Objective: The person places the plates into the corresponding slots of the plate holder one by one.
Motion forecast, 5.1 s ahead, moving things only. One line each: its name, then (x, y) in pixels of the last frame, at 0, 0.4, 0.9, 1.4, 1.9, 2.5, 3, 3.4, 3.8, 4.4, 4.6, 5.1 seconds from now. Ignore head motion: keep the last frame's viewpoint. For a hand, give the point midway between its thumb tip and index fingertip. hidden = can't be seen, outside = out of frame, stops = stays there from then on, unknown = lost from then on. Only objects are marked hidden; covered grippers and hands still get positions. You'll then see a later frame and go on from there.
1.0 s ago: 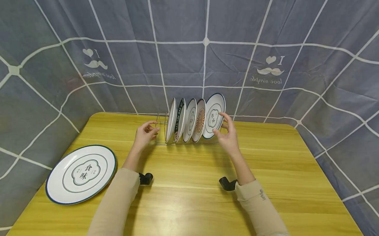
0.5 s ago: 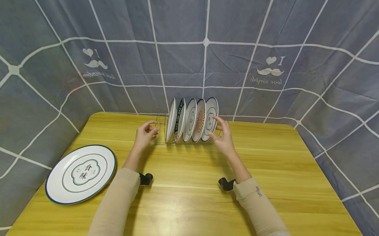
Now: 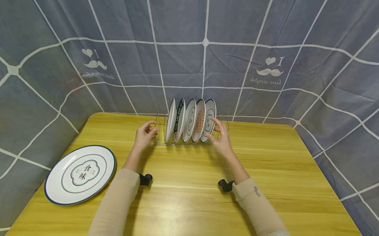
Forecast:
large white plate with teal rim: (81, 174) (81, 174) (81, 174) (81, 174) (81, 174) (81, 174) (84, 173) (90, 169) (102, 156) (128, 136) (139, 131) (181, 113)
left hand: (156, 126) (156, 126) (136, 132) (91, 145) (51, 168) (41, 181) (57, 182) (64, 180) (75, 168) (105, 149) (118, 144) (138, 132)
right hand: (207, 126) (209, 126) (204, 137) (171, 150) (145, 152) (122, 160) (114, 163) (118, 164) (119, 158) (143, 137) (153, 133) (198, 119)

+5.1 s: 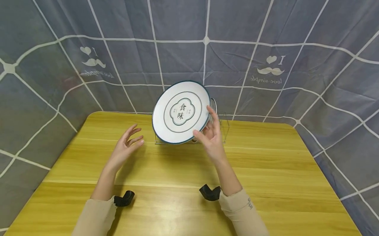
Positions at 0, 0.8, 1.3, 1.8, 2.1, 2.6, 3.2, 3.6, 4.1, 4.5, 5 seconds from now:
small white plate with dark rim: (214, 106) (214, 106) (214, 106) (214, 106) (214, 106) (214, 106) (211, 120) (215, 119) (218, 117) stops
large white plate with teal rim: (181, 112) (250, 103) (236, 111) (221, 114) (219, 117) (221, 118) (222, 116) (224, 113) (225, 110) stops
metal wire plate rack: (191, 140) (191, 140) (191, 140) (191, 140) (191, 140) (191, 140) (193, 135) (195, 140) (198, 146) stops
left hand: (137, 132) (157, 126) (157, 125) (157, 124) (156, 124) (156, 124) (157, 129) (164, 143) (176, 159) (164, 145) (164, 139)
right hand: (199, 119) (266, 114) (242, 120) (221, 122) (216, 126) (218, 126) (218, 125) (223, 122) (225, 119) (231, 118) (191, 145)

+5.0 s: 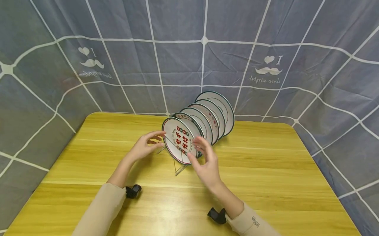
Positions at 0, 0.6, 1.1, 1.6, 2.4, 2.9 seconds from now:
small white plate with dark rim: (217, 117) (217, 117) (215, 113) (210, 107) (204, 99) (203, 97)
large white plate with teal rim: (224, 109) (224, 109) (221, 106) (212, 99) (204, 93) (203, 91)
left hand: (163, 139) (164, 141) (168, 150) (179, 159) (191, 159) (192, 156)
right hand: (190, 145) (173, 153) (181, 160) (197, 166) (212, 159) (213, 155)

